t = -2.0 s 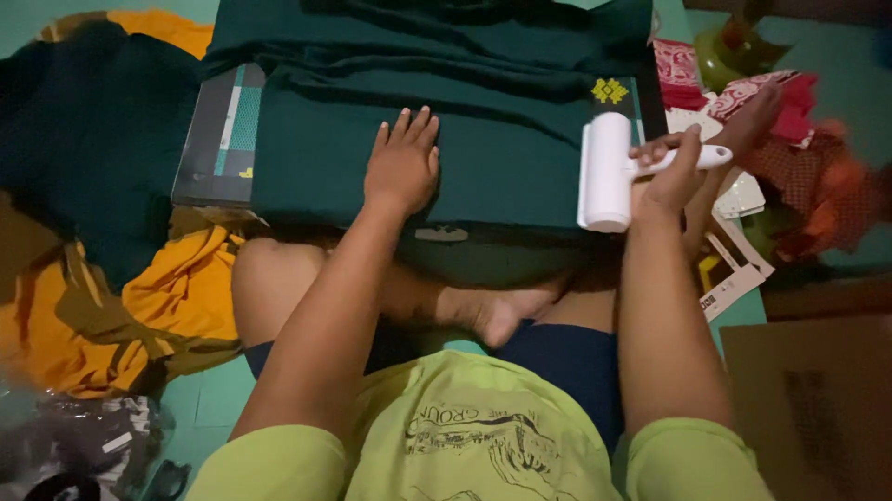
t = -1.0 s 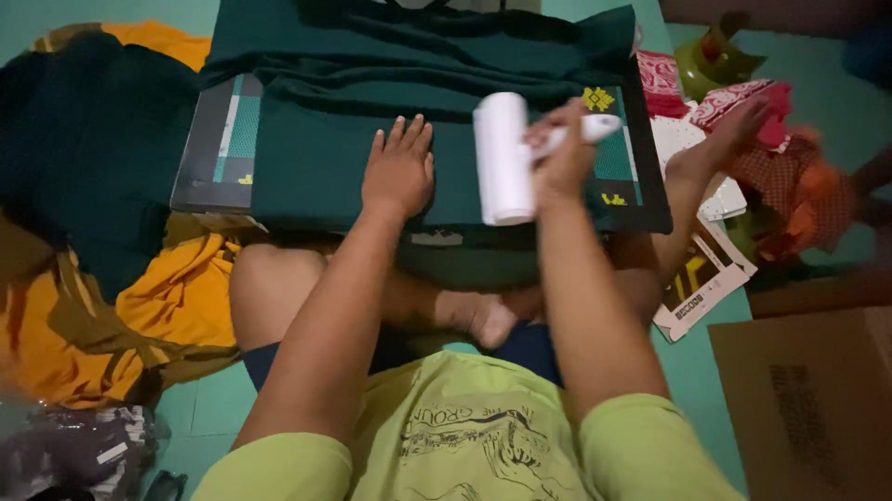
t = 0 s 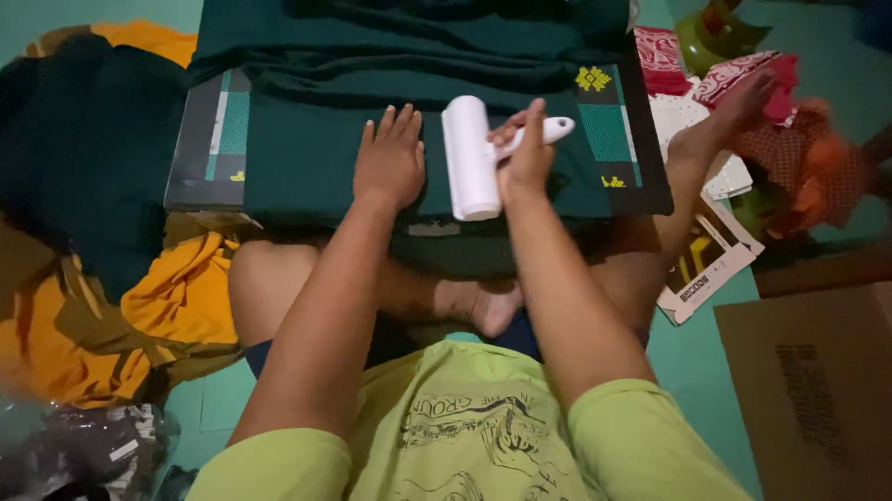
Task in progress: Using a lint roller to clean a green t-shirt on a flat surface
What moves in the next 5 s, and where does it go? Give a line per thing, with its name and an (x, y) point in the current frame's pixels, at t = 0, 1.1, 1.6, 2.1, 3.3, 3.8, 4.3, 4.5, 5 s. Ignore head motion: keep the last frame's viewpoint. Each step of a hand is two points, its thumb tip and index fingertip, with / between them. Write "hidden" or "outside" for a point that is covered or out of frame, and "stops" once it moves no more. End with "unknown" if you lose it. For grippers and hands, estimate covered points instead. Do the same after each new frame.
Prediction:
white lint roller: (486, 154) (567, 164) (504, 141) (566, 166) (608, 167) (598, 165) (469, 154) (511, 154) (522, 142)
right hand: (541, 100)/(514, 121) (640, 107)/(610, 128) (584, 72)/(552, 98) (635, 111)/(603, 129) (621, 118)/(590, 130) (613, 119)/(584, 129) (487, 119)/(480, 128) (536, 126)/(533, 124) (567, 105)/(535, 119)

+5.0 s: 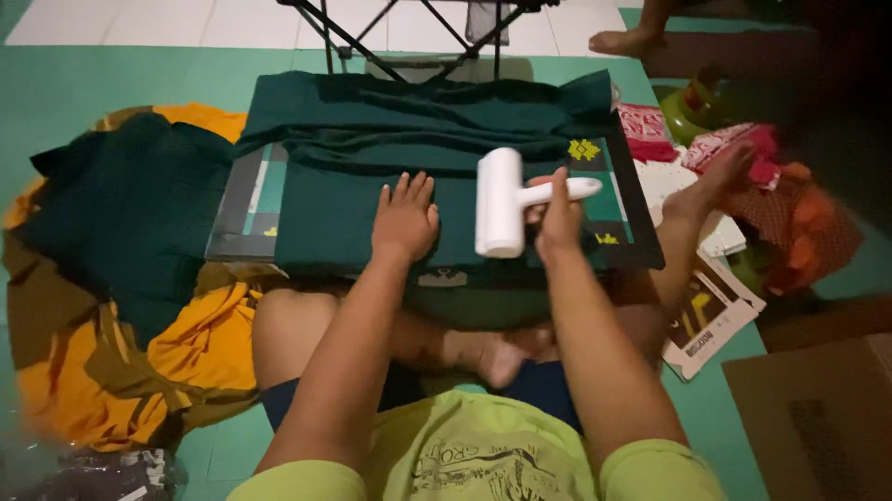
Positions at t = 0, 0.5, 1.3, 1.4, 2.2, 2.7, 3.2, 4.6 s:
white lint roller: (514, 200) (562, 218) (530, 216) (531, 217) (534, 216) (534, 216) (534, 216) (508, 200)
black-edged patterned board: (435, 177) (435, 177) (435, 177) (435, 177) (406, 180) (384, 181) (431, 178) (433, 177)
left hand: (432, 207)/(429, 182) (433, 209)/(430, 184) (433, 208)/(429, 183) (434, 209)/(430, 183) (226, 201)/(197, 213) (196, 217)/(160, 227) (249, 227)/(226, 225) (471, 225)/(462, 196)
right hand: (560, 171)/(533, 183) (591, 190)/(587, 195) (557, 190)/(551, 195) (557, 189)/(549, 197) (603, 219)/(621, 216) (573, 223)/(607, 208) (617, 222)/(640, 213) (552, 173)/(537, 188)

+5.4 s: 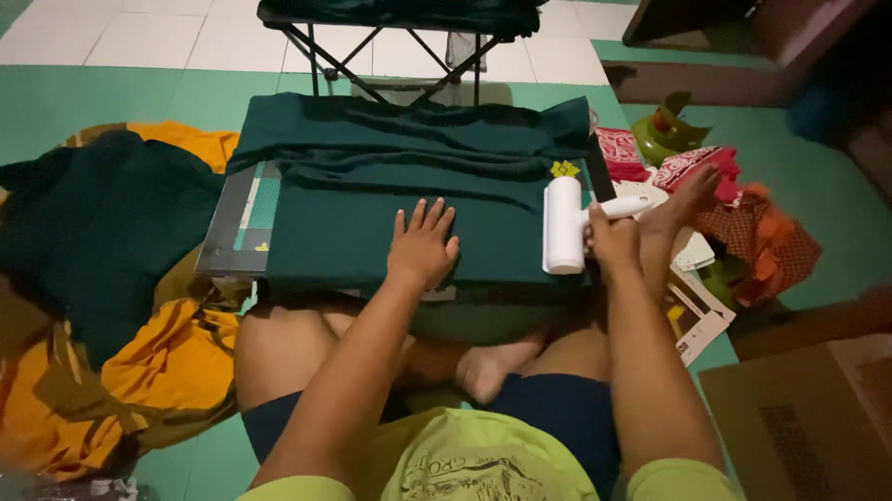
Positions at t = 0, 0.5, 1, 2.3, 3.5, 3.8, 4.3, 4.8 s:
white lint roller: (576, 221) (534, 226) (510, 219) (579, 238) (545, 242) (563, 276) (530, 257) (506, 215)
dark green t-shirt: (418, 188) (418, 188) (418, 188) (418, 188) (420, 197) (410, 229) (415, 232) (418, 208)
left hand: (455, 241)/(449, 215) (454, 238)/(449, 213) (453, 239)/(450, 213) (452, 239)/(448, 213) (371, 279)/(380, 277) (412, 398)/(408, 399) (387, 257)/(386, 252) (349, 162)/(325, 145)
right hand: (592, 208)/(587, 224) (550, 210)/(547, 227) (536, 199)/(521, 210) (599, 214)/(598, 228) (570, 224)/(561, 240) (592, 252)/(574, 259) (558, 231)/(543, 240) (538, 203)/(525, 208)

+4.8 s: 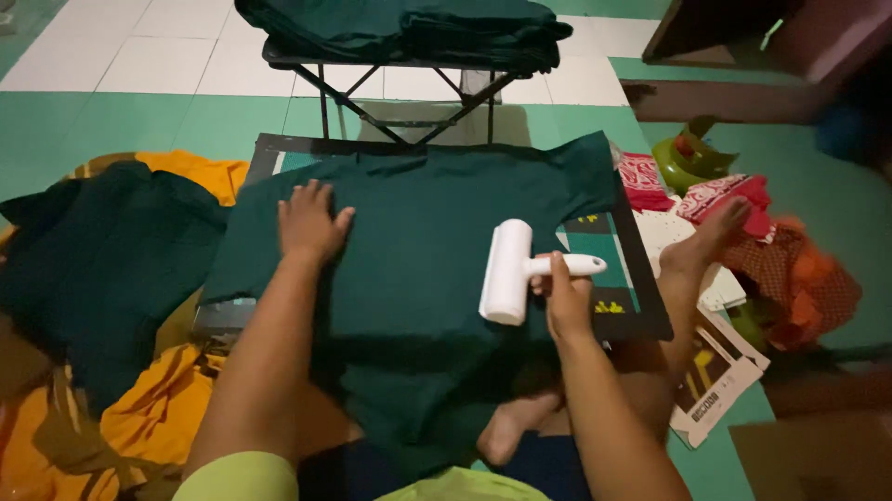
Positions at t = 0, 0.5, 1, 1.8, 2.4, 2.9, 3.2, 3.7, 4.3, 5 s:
white lint roller: (520, 270) (535, 247) (554, 252) (451, 247) (529, 261) (529, 261) (529, 261) (529, 261) (521, 262) (435, 168)
dark green t-shirt: (425, 264) (423, 273) (424, 267) (423, 255) (434, 264) (471, 261) (470, 255) (470, 249) (461, 252) (466, 239)
left hand: (353, 208)/(329, 189) (293, 232)/(280, 225) (285, 198)/(278, 196) (362, 229)/(338, 203) (330, 218)/(303, 195) (381, 201)/(353, 182) (405, 175)/(394, 163) (412, 161)/(395, 145) (347, 178)/(324, 159) (441, 205)/(438, 199)
right hand: (554, 254)/(540, 257) (562, 219)/(546, 230) (588, 237)/(573, 242) (469, 246)/(466, 222) (555, 245)/(560, 241) (610, 215)/(619, 216) (542, 188)/(537, 169) (539, 166)/(543, 159) (544, 277)/(545, 255) (422, 241)/(436, 207)

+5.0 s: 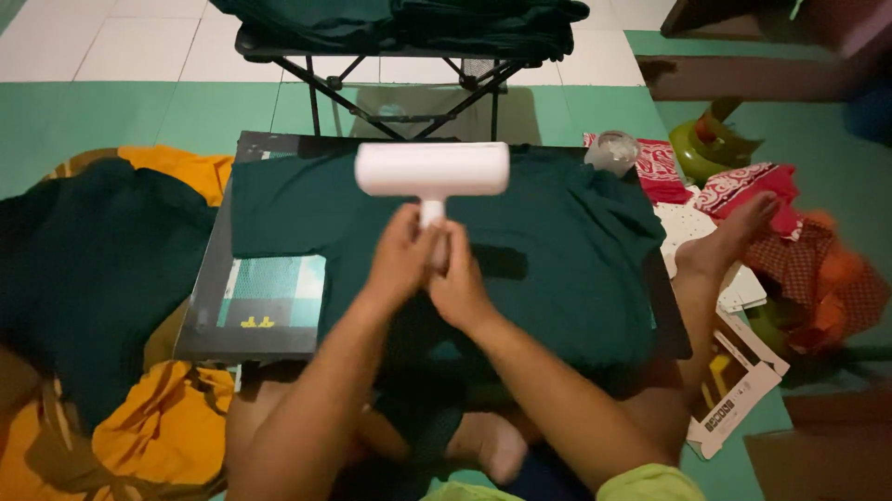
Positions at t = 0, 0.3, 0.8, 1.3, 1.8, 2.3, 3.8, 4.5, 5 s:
white lint roller: (432, 181) (394, 183) (414, 185) (326, 188) (248, 187) (335, 206) (207, 209) (387, 181) (207, 191)
left hand: (439, 225)/(435, 217) (379, 199)/(377, 203) (406, 167)/(403, 165) (308, 168)/(305, 182) (235, 172)/(222, 182) (323, 187)/(315, 201) (183, 194)/(182, 212) (379, 161)/(374, 175) (178, 178)/(184, 190)
right hand: (418, 264)/(433, 226) (484, 204)/(485, 194) (488, 203)/(492, 200) (483, 205)/(501, 179) stops

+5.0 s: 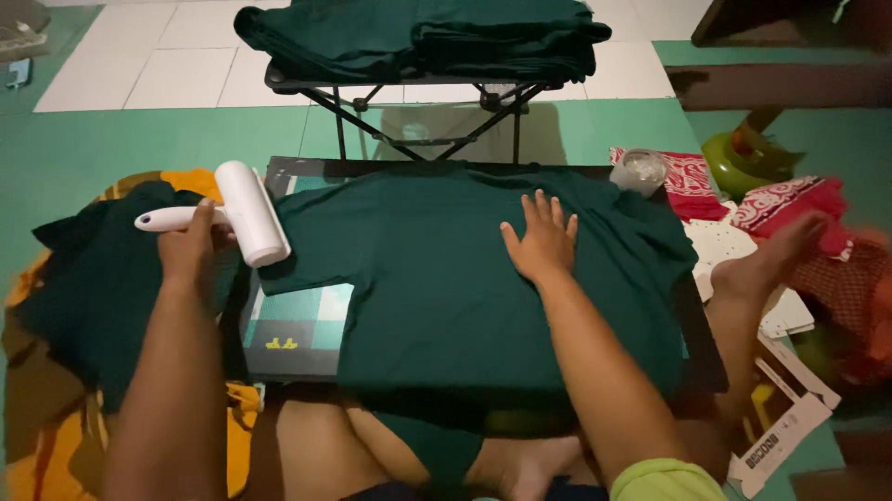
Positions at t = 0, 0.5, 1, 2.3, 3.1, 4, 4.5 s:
white lint roller: (237, 214) (319, 237) (268, 210) (460, 228) (248, 236) (244, 221) (425, 244)
left hand: (210, 204)/(215, 214) (296, 217)/(298, 235) (241, 193)/(246, 205) (449, 208)/(447, 222) (226, 222)/(222, 234) (219, 207)/(218, 217) (413, 228)/(410, 229)

